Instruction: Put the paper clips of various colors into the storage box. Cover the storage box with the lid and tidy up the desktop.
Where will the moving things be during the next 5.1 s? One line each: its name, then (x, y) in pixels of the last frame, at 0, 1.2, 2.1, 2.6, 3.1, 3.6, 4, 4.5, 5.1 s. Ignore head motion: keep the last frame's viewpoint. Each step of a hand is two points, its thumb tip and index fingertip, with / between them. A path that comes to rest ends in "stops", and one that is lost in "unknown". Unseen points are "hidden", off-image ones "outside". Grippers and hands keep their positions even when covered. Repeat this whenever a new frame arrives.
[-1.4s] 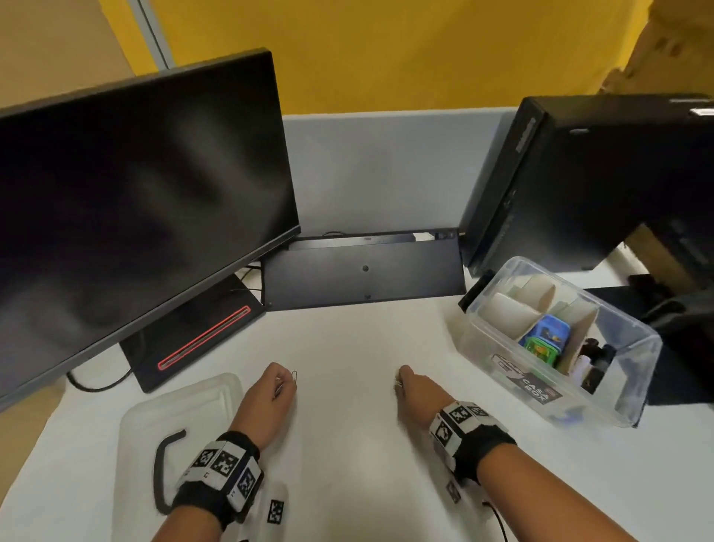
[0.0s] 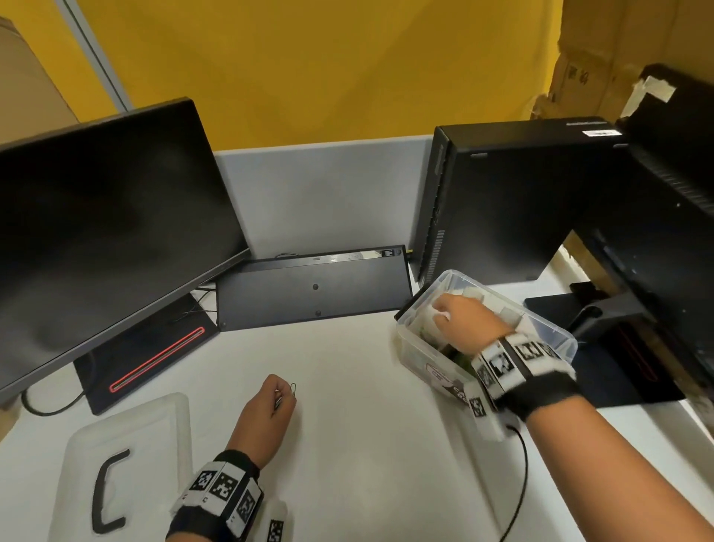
clear plastic lid with black handle: (123, 478) (123, 478) (139, 485) (175, 419) (358, 318) (478, 330) (461, 341) (434, 338) (438, 335)
clear storage box with stationery: (474, 352) (474, 352) (474, 352) (474, 352) (474, 352) (469, 353) (454, 363) (430, 361) (434, 357)
left hand: (289, 391)/(289, 404) (426, 329)/(427, 316) (118, 461)/(70, 460) (130, 371)/(141, 345) (283, 329)/(260, 291) (416, 305)/(414, 284) (409, 327)/(401, 301) (381, 338)/(365, 318) (391, 335)/(364, 314)
right hand: (439, 314)/(432, 313) (516, 347)/(548, 318) (180, 464)/(181, 422) (184, 358)/(199, 332) (441, 309)/(446, 289) (524, 343)/(559, 336) (520, 350)/(543, 331) (501, 326)/(501, 310) (505, 325)/(507, 306)

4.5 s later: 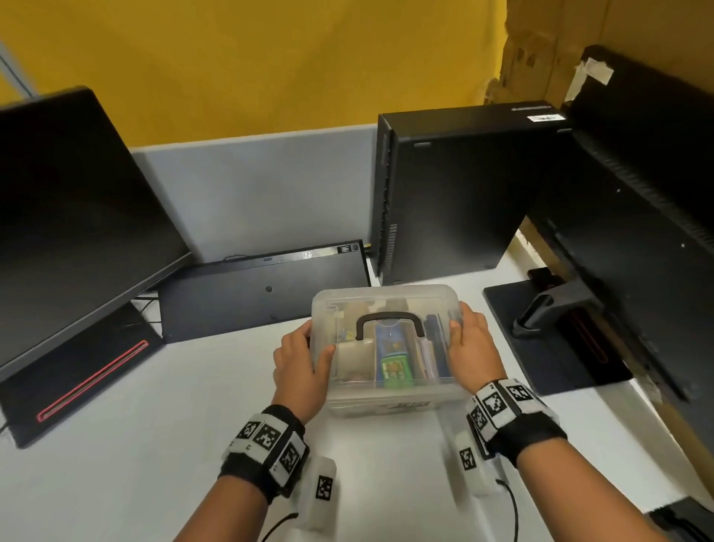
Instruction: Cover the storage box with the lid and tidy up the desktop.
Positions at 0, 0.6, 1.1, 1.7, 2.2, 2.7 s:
clear plastic lid with black handle: (387, 338) (389, 332) (388, 331) (389, 330) (390, 328) (394, 321)
clear storage box with stationery: (388, 360) (392, 355) (391, 353) (391, 353) (392, 350) (392, 344)
left hand: (331, 343)/(315, 322) (342, 338)/(314, 317) (357, 343)/(307, 305) (370, 342)/(334, 307) (371, 338)/(331, 303) (373, 333)/(332, 301)
right hand: (455, 320)/(455, 304) (459, 319)/(462, 299) (422, 319)/(458, 299) (421, 321)/(459, 297) (418, 317)/(467, 299) (423, 310)/(463, 286)

